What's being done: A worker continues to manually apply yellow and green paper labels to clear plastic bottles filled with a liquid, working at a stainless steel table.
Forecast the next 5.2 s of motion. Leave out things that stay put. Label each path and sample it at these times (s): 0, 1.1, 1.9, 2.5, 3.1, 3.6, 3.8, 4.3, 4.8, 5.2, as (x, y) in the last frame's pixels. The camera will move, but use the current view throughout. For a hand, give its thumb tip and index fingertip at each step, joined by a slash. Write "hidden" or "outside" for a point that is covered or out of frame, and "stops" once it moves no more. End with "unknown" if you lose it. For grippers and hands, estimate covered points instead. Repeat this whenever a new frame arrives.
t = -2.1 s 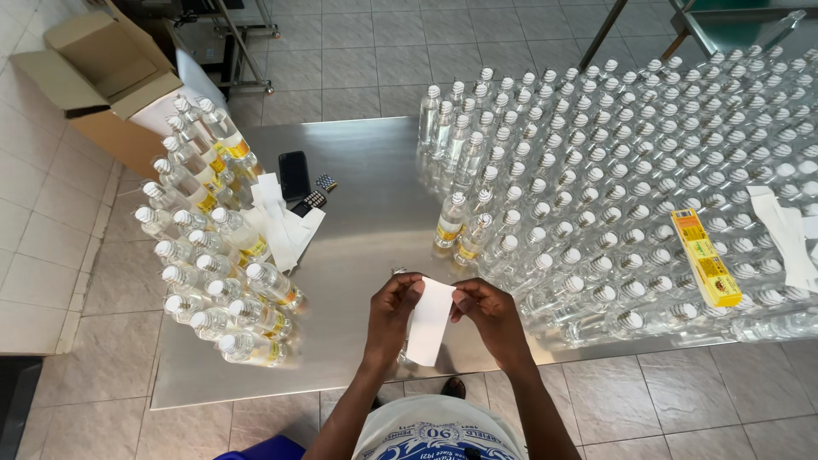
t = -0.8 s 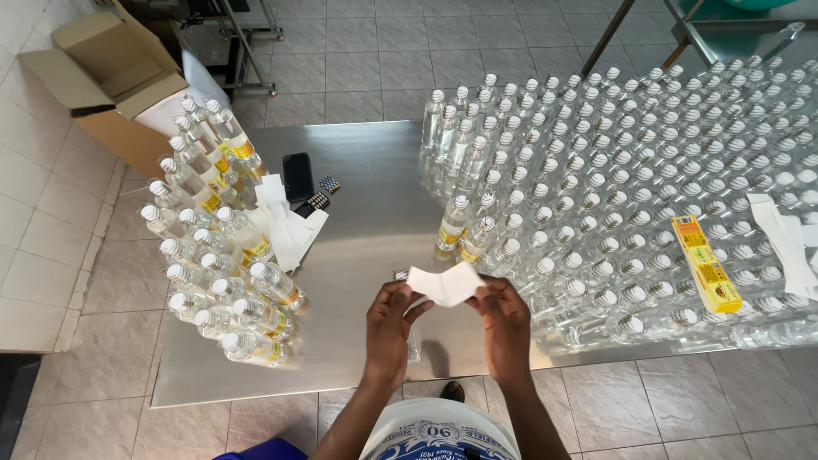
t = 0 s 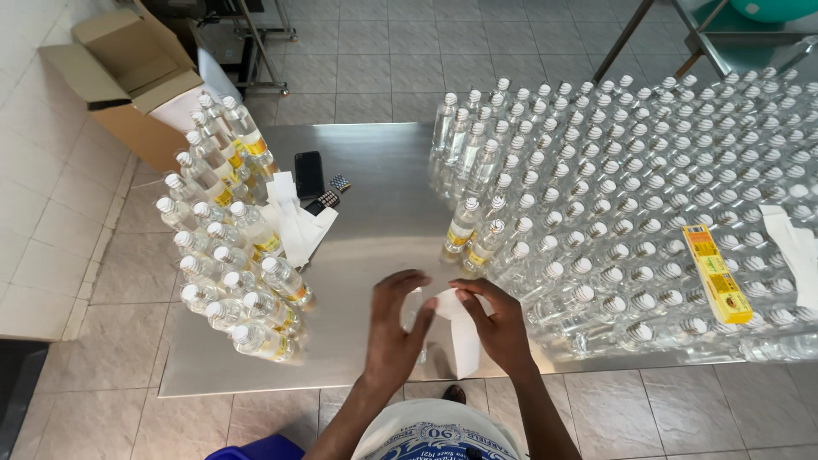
yellow and green label: (463, 330) (440, 335) (420, 307) (444, 319) (433, 296) (422, 298) (424, 314) (420, 333) stops
white backing paper strip: (463, 330) (447, 318) (431, 310) (448, 305) (506, 303) (479, 296) (480, 304) (470, 318) stops
left hand: (435, 310)/(430, 289) (440, 315)/(445, 310) (411, 306)/(414, 302) (409, 322)/(432, 293) (400, 290)/(398, 281) (394, 298)/(386, 288) (397, 322)/(370, 304) (395, 336)/(380, 328) stops
right hand: (463, 300)/(453, 293) (459, 305)/(451, 306) (443, 350)/(441, 296) (472, 324)/(454, 304) (498, 326)/(475, 310) (446, 320)/(454, 322) (452, 324)/(458, 329) (444, 341)/(447, 343) (439, 341)/(442, 347) (438, 339)/(443, 343)

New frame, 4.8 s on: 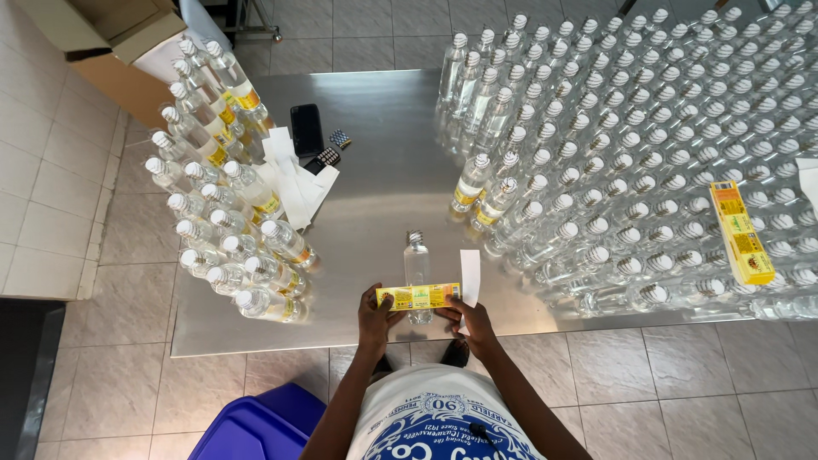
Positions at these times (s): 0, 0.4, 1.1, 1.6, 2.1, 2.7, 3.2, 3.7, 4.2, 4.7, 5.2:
yellow and green label: (419, 296) (419, 297) (413, 298) (406, 293) (400, 287) (389, 303) (359, 312) (327, 283) (310, 267) stops
white backing paper strip: (469, 281) (470, 282) (454, 281) (429, 263) (434, 262) (402, 271) (362, 286) (414, 282) (769, 263) outside outside
clear plastic bottle with white cap: (418, 276) (418, 276) (413, 277) (408, 275) (408, 270) (381, 285) (348, 303) (318, 273) (299, 260) stops
left hand: (392, 300)/(379, 288) (394, 299)/(379, 288) (392, 300)/(372, 287) (392, 294)/(373, 285) (379, 297)/(360, 279) (405, 317)/(377, 283) (378, 319)/(355, 303) (340, 284)/(306, 281) (313, 279)/(315, 286) (376, 294)/(376, 302) (409, 281)/(407, 287)
right hand: (443, 302)/(445, 307) (442, 300)/(447, 304) (430, 302)/(439, 304) (420, 287)/(423, 288) (405, 288)/(415, 296) (384, 321)/(386, 285) (355, 326)/(350, 281) (437, 290)/(427, 280) (765, 262)/(758, 242) outside (750, 240)/(770, 232)

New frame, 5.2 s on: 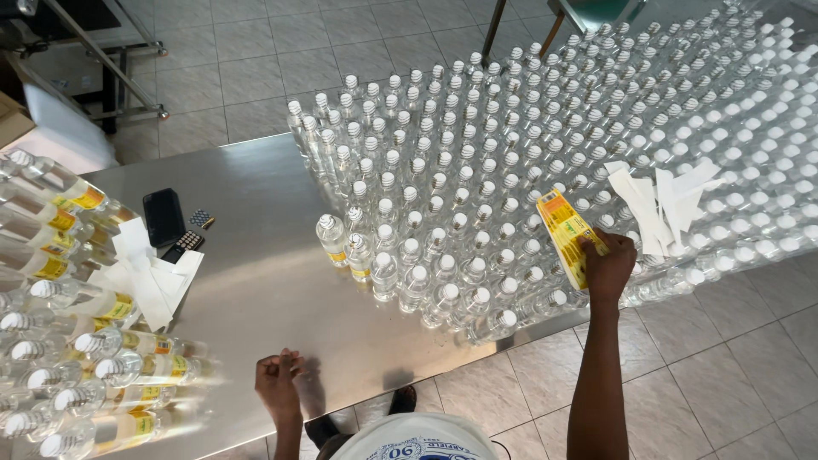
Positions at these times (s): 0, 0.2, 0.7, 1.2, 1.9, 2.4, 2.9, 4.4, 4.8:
yellow and green label: (573, 234) (577, 228) (293, 346) (274, 367) (268, 356) (266, 331) (289, 330) (298, 349) (299, 315)
white backing paper strip: hidden hidden (293, 346) (273, 367) (266, 356) (265, 332) (288, 330) (297, 349) (298, 315)
clear plastic bottle with white cap: hidden (382, 277) (382, 277) (366, 281) (265, 398) (235, 397) stops
left hand: (285, 357)/(285, 365) (292, 354)/(292, 361) (287, 339)/(298, 319) (267, 361)/(260, 347) (254, 355)/(261, 347) (250, 346)/(252, 341) (262, 355)/(249, 334) (291, 353)/(297, 341) (271, 339)/(284, 331)
right hand: (584, 243)/(598, 232) (591, 241)/(600, 234) (323, 379)/(322, 348) (357, 286)/(394, 275) (303, 393)/(325, 385) (292, 385)/(295, 354) (329, 335)/(328, 325) (304, 356)/(307, 352) (325, 328)/(324, 328)

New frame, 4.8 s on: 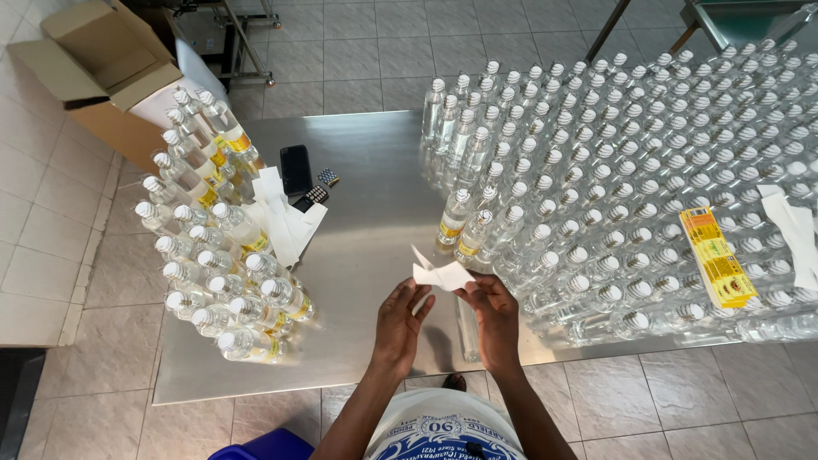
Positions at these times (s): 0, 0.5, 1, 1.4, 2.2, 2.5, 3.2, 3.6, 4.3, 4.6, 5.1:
yellow and green label: (442, 275) (459, 295) (444, 298) (446, 299) (436, 297) (376, 307) (394, 305) (396, 334) (415, 309) (422, 322) (420, 333)
white backing paper strip: (442, 275) (459, 295) (449, 300) (450, 299) (537, 287) (635, 289) (501, 306) hidden hidden hidden hidden
clear plastic bottle with white cap: (470, 319) (470, 319) (470, 319) (470, 319) (470, 319) (470, 319) (505, 313) (434, 320) (416, 315) stops
left hand: (412, 292)/(423, 287) (388, 303)/(392, 289) (427, 293)/(433, 295) (438, 295)/(441, 290) (387, 311)/(389, 302) (366, 316)/(366, 308) (386, 329)/(400, 314) (378, 317)/(377, 314) (382, 309)/(382, 315) (393, 329)/(392, 337) (391, 337)/(382, 326)
right hand: (470, 291)/(468, 291) (477, 291)/(476, 284) (479, 288)/(475, 280) (440, 314)/(444, 287) (586, 287)/(587, 282) (681, 301)/(681, 297) (488, 331)/(512, 323) (424, 338)/(445, 337) (445, 331)/(438, 334) (456, 334)/(451, 339) (453, 345)/(450, 353)

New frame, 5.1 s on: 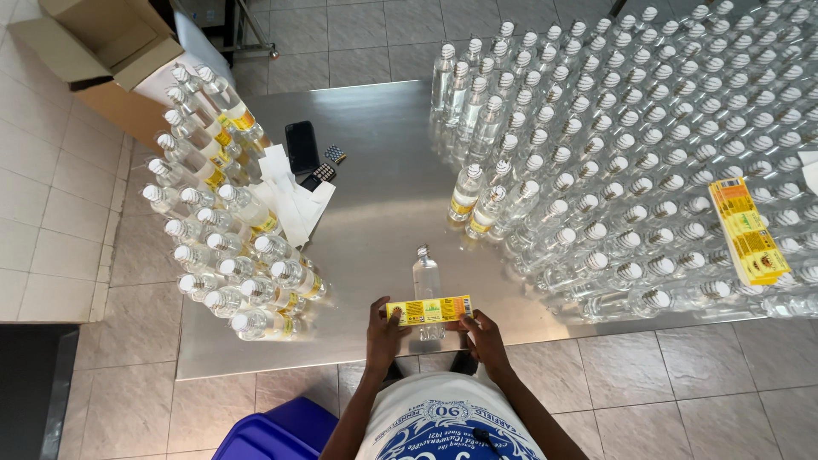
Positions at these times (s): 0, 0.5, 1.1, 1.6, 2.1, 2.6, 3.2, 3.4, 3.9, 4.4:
yellow and green label: (429, 310) (429, 313) (423, 314) (412, 314) (400, 307) (395, 304) (403, 305) (406, 308) (402, 317) (330, 337)
white backing paper strip: hidden hidden hidden hidden (460, 360) (455, 357) (453, 352) (452, 353) (453, 351) (385, 321)
clear plastic bottle with white cap: (427, 294) (427, 294) (427, 294) (420, 294) (412, 292) (409, 289) (417, 286) (419, 287) (416, 303) (329, 328)
left hand: (400, 315)/(391, 303) (397, 316)/(385, 299) (397, 316)/(383, 301) (391, 315)/(380, 302) (386, 309)/(376, 301) (377, 304)/(369, 294) (389, 298)/(370, 283) (389, 303)/(375, 289) (410, 338)/(401, 300) (357, 335)/(328, 318)
right hand: (463, 323)/(460, 330) (461, 320)/(457, 331) (449, 323)/(449, 333) (434, 329)/(437, 342) (419, 305)/(420, 308) (408, 308)/(411, 311) (416, 319)/(413, 304) (415, 320)/(411, 300) (407, 336)/(411, 318) (361, 340)/(356, 306)

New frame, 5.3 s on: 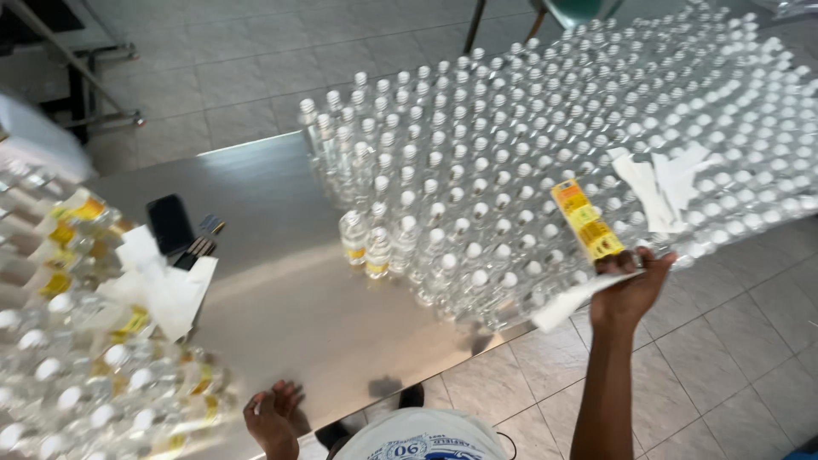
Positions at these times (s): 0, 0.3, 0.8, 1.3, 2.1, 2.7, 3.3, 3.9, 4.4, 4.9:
white backing paper strip: (582, 296) (660, 231) (667, 189) (664, 192) (664, 192) (664, 192) hidden hidden hidden hidden
yellow and green label: (587, 224) (587, 224) (587, 224) (582, 222) (378, 325) (289, 380) (263, 423) (321, 394) (249, 419) (221, 440)
clear bottle with yellow label: (378, 253) (378, 253) (378, 253) (378, 253) (378, 253) (377, 251) (345, 259) (311, 285) (229, 354) (196, 377)
clear bottle with yellow label: (354, 238) (354, 238) (354, 238) (354, 238) (354, 238) (354, 238) (345, 230) (294, 263) (203, 335) (175, 347)
left hand: (269, 395)/(261, 399) (333, 372)/(326, 368) (341, 366)/(335, 363) (354, 353)/(354, 348) (372, 327)/(374, 323) (284, 377)/(283, 379) (257, 419)/(262, 417) (324, 392)/(325, 395) (252, 403)/(253, 390) (226, 424)/(215, 398)
right hand: (675, 263)/(639, 264) (702, 231)/(734, 233) (687, 194)/(705, 180) (583, 231)/(594, 220) (395, 336)/(393, 326) (361, 272)/(391, 250) (372, 236)/(354, 227) (304, 257)/(289, 268) (219, 324)/(200, 321) (174, 360)/(172, 337)

